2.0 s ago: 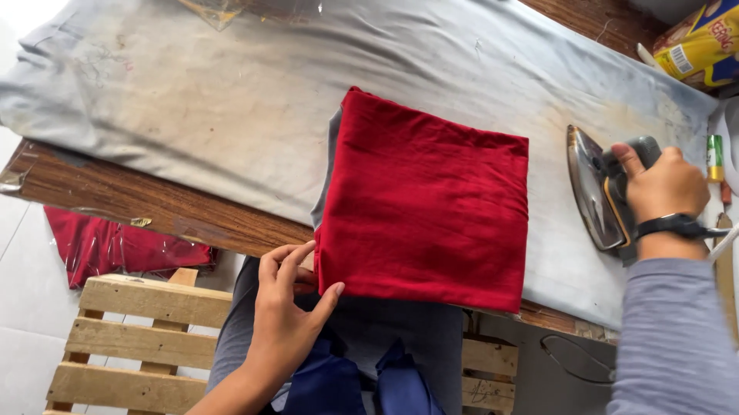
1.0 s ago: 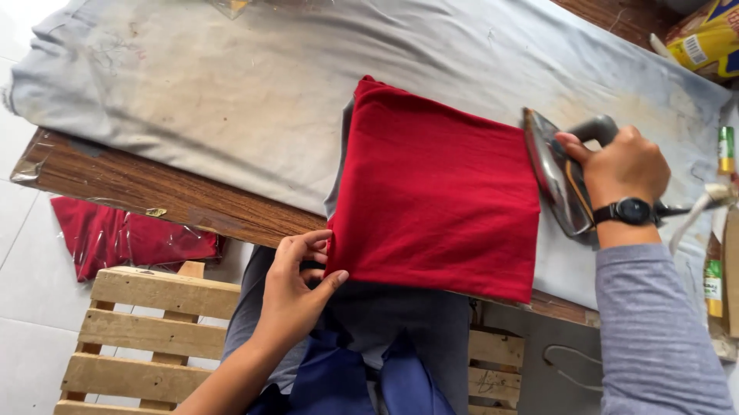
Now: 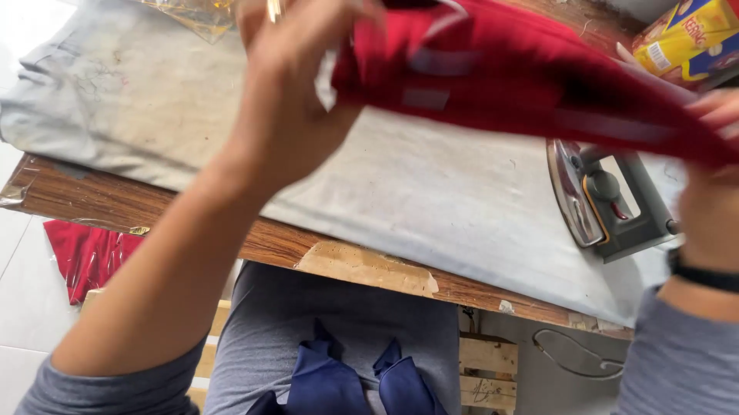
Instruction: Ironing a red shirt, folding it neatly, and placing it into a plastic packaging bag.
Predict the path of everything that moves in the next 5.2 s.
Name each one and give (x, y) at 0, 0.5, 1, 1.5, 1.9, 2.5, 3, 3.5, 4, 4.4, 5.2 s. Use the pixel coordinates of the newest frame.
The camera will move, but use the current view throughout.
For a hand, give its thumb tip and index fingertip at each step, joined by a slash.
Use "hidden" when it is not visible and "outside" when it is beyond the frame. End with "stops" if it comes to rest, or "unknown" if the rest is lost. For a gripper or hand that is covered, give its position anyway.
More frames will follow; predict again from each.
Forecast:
red shirt with grey V-neck: (520, 75) (427, 164) (427, 164) (427, 160) (430, 159) (430, 159) (424, 169) stops
grey clothes iron: (605, 198) (605, 198) (605, 198) (605, 198) (600, 153) (470, 91) (499, 100) (500, 99) (462, 224) (483, 242) (667, 161)
left hand: (342, 90)/(363, 67) (314, 231)/(331, 221) (487, 266)/(495, 255) (504, 267)/(502, 267) (381, 199)/(365, 147) (364, 136)/(356, 123) (363, 46)/(375, 45) (357, 42)/(340, 45) (374, 176)/(366, 122) (341, 248)/(363, 178) (342, 258)/(364, 179)

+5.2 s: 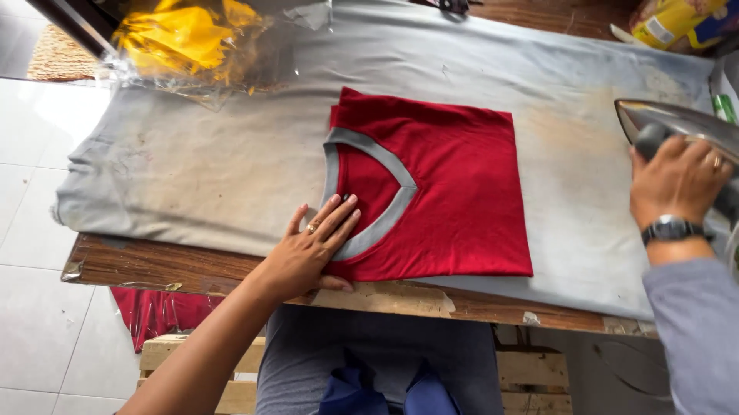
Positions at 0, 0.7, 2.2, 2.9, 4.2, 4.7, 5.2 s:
grey clothes iron: (681, 138) (665, 189) stops
clear plastic packaging bag: hidden hidden (358, 302) (382, 285) (324, 253) (330, 275) (330, 303)
left hand: (352, 290)/(358, 214) (372, 123)/(354, 101) outside (142, 294)/(173, 249) (402, 316)/(403, 304) (409, 332)/(402, 312) (397, 357)/(395, 341)
right hand: (629, 147)/(670, 149) (414, 141)/(451, 111) (454, 220)/(464, 197) (431, 335)/(455, 296) (412, 314)/(419, 297) (410, 350)/(414, 320) (403, 383)/(415, 330)

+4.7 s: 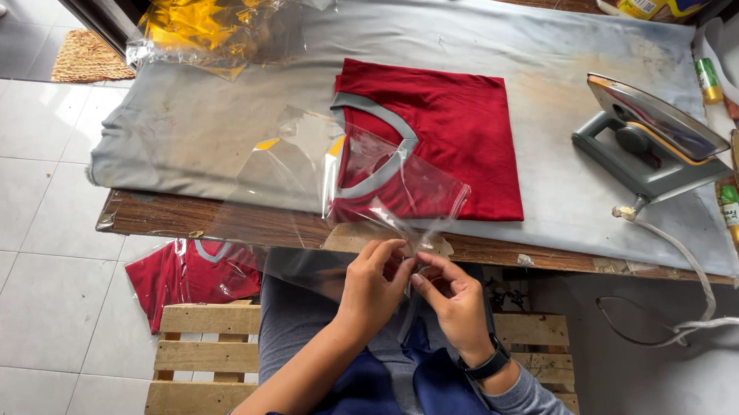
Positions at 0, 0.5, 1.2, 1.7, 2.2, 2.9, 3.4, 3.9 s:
red shirt with grey V-neck: (425, 143) (425, 143) (425, 143) (432, 143) (534, 200) (548, 185) (569, 170) (509, 300)
clear plastic packaging bag: (342, 212) (342, 232) (316, 246) (148, 167) (261, 177) (291, 187) (293, 195) (321, 199)
left hand: (413, 262)/(406, 245) (402, 277)/(400, 263) (265, 277)/(288, 268) (115, 203)/(11, 186) (287, 240)/(323, 192) (312, 259)/(356, 213) (319, 263)/(337, 217) (324, 278)/(353, 218)
right hand: (414, 279)/(418, 254) (408, 302)/(418, 259) (434, 274)/(435, 241) (493, 193)/(507, 184) (590, 221)/(652, 211) (571, 209)/(570, 184) (553, 228)/(560, 184) (552, 323)/(515, 272)

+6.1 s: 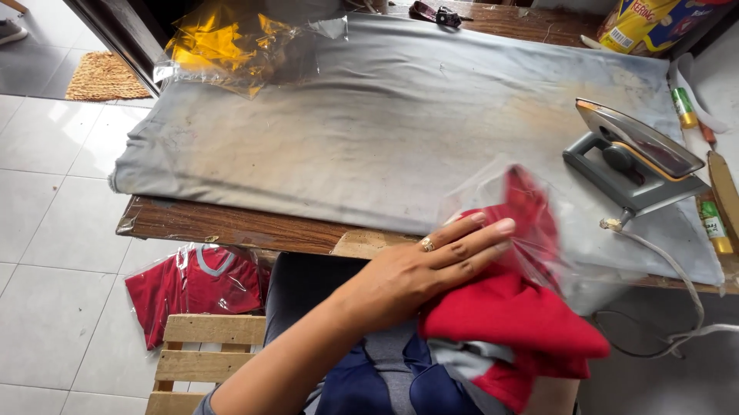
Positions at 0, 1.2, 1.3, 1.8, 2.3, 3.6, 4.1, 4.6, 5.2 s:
red shirt with grey V-neck: (510, 300) (409, 260) (410, 259) (459, 245) (430, 226) (426, 200) (430, 199) (423, 200) (421, 207)
clear plastic packaging bag: (525, 236) (407, 200) (405, 196) (456, 176) (449, 198) (423, 190) (425, 188) (417, 189) (416, 195)
left hand: (462, 278)/(504, 248) (327, 219)/(378, 199) (325, 220)/(370, 214) (410, 231)/(404, 195) (364, 197)/(416, 185) (353, 193)/(387, 182) (365, 202)/(392, 195) (376, 210)/(390, 204) (375, 211)/(371, 198)
right hand: (521, 395)/(524, 367) (412, 305)/(421, 262) (417, 317)/(435, 279) (458, 222)/(474, 210) (433, 247)/(434, 215) (481, 210)/(480, 185) (371, 279)/(371, 209) (404, 234)/(432, 180) (406, 267)/(423, 203)

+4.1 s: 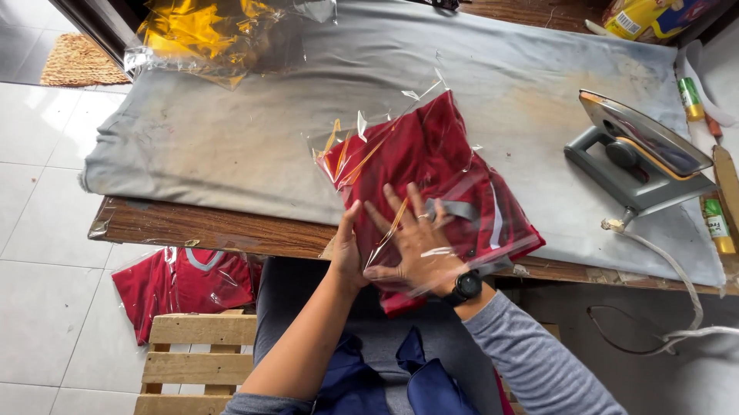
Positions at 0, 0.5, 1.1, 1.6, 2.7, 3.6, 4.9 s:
red shirt with grey V-neck: (427, 196) (421, 197) (418, 204) (418, 198) (401, 206) (378, 191) (370, 195)
clear plastic packaging bag: (423, 184) (414, 185) (413, 191) (411, 187) (396, 192) (380, 196) (370, 195)
left hand: (358, 200)/(387, 191) (370, 208)/(385, 200) (369, 209)/(365, 194) (352, 190)/(378, 196) (370, 242)/(332, 205) (346, 254)/(303, 212) (328, 247)/(320, 220)
right hand: (365, 281)/(365, 206) (400, 234)/(429, 174) (402, 267)/(420, 201) (371, 237)/(358, 203) (422, 270)/(402, 246) (406, 261)/(402, 226) (350, 295)/(323, 269)

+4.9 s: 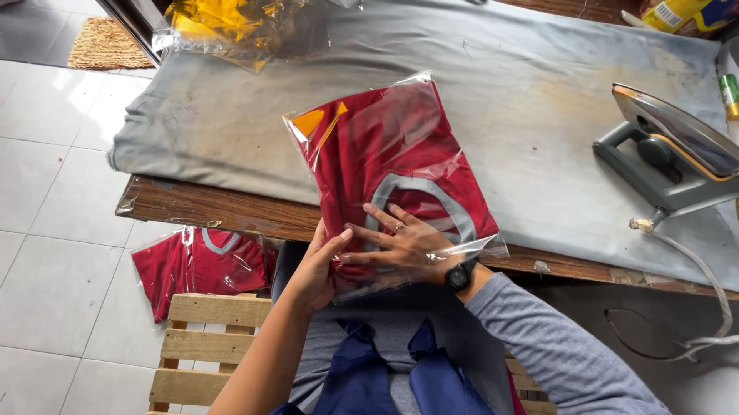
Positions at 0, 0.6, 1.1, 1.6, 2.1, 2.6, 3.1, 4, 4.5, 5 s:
red shirt with grey V-neck: (393, 184) (390, 179) (392, 178) (395, 197) (390, 197) (390, 197) (395, 207) (430, 169) (421, 198) (623, 129)
clear plastic packaging bag: (393, 184) (392, 186) (392, 182) (397, 202) (392, 203) (392, 203) (395, 209) (432, 178) (420, 202) (624, 123)
left hand: (348, 234)/(341, 208) (346, 200)/(350, 173) (358, 260)/(333, 245) (356, 264)/(338, 252) (380, 195)/(358, 156) (370, 235)/(350, 188) (371, 289)/(367, 277) (404, 270)/(402, 248) (418, 311)/(416, 303) (415, 349)/(424, 307)
right hand: (368, 283)/(343, 255) (438, 243)/(419, 214) (390, 265)/(373, 257) (385, 337)/(383, 281) (387, 204)/(402, 155) (417, 237)/(434, 181) (475, 228)/(479, 231) (558, 193)/(577, 168) (484, 270)/(463, 280) (647, 130)/(667, 60)

